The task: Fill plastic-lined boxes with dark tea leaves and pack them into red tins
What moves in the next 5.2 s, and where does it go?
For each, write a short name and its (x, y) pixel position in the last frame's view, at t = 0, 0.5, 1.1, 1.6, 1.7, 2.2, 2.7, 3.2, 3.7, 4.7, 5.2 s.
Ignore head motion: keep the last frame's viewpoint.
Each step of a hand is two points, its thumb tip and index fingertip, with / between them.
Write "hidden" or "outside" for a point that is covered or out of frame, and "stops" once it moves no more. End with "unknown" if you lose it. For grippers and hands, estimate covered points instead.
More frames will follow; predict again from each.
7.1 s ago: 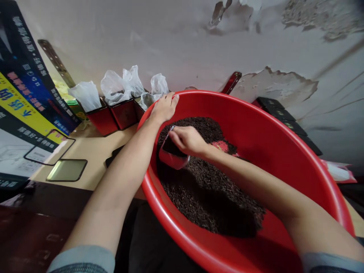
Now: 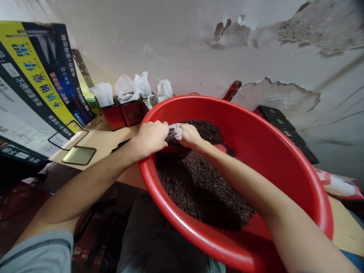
red tea tin: (174, 150) (174, 148) (176, 150) (175, 151) (179, 152) (174, 151) (175, 154) (179, 148) (177, 143) (176, 147) (181, 148)
white plastic liner bag: (175, 133) (179, 136) (176, 132) (176, 132) (178, 135) (177, 137) (174, 130) (177, 134) (178, 133) (182, 137) (186, 137)
left hand: (167, 145)/(167, 131) (165, 146)/(169, 136) (180, 152)/(172, 135) unknown
right hand: (175, 133)/(173, 132) (173, 133)/(166, 122) (173, 131)/(167, 125) (177, 129)/(177, 131) (179, 132)/(179, 132) (175, 131)/(174, 129) (174, 124)/(175, 125) (177, 134)/(175, 130) (186, 137)/(182, 139) stops

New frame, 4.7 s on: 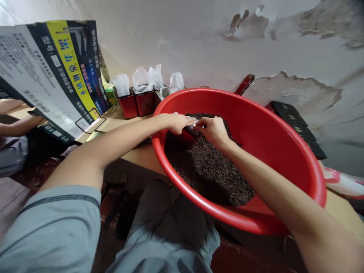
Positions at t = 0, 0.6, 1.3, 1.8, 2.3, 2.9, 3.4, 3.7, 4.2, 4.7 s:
red tea tin: (185, 135) (190, 136) (188, 134) (187, 133) (195, 135) (197, 134) (197, 135) (196, 136) (200, 134) (210, 116)
black tin lid with gold inside: (94, 136) (94, 136) (104, 140) (171, 88) (202, 123) (203, 123) (202, 126) (203, 127) (205, 127) (206, 101)
left hand: (178, 131)/(198, 123) (183, 131)/(196, 127) (97, 149)/(114, 134) (157, 110)/(159, 84) (183, 124)/(202, 121) (186, 134)/(204, 118) (186, 134)/(207, 121) (188, 136)/(206, 121) (187, 138)/(206, 119) (200, 126)/(211, 81)

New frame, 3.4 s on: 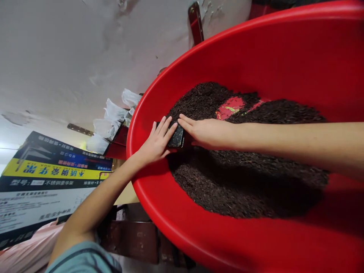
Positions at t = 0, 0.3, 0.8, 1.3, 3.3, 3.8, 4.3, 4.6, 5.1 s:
red tea tin: (182, 143) (182, 145) (185, 138) (165, 129) hidden hidden hidden hidden outside
black tin lid with gold inside: (175, 136) (177, 136) (180, 134) (130, 138) hidden hidden hidden hidden outside
left hand: (173, 148)/(178, 123) (175, 150)/(178, 123) (176, 152)/(179, 116) (159, 156)/(123, 104) unknown
right hand: (193, 139)/(176, 120) (178, 144)/(177, 121) (184, 148)/(179, 119) (176, 124)/(171, 101) unknown

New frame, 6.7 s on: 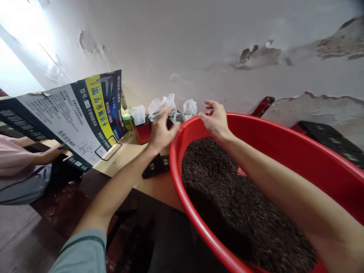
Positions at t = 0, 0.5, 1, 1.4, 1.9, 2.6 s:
red tea tin: (143, 132) (141, 132) (215, 134) (218, 168) (220, 168) (208, 166)
white plastic liner bag: (138, 114) (135, 111) (205, 89) (218, 149) (217, 149) (211, 152)
left hand: (179, 122)/(175, 110) (140, 126)/(136, 124) (199, 132)/(190, 124) (207, 154)/(204, 154) (211, 141)/(211, 139) (193, 160)/(200, 143)
right hand: (199, 107)/(202, 101) (227, 134)/(227, 131) (279, 152)/(270, 151) (271, 153)/(259, 150) (225, 149)/(226, 143) (228, 168)/(219, 155)

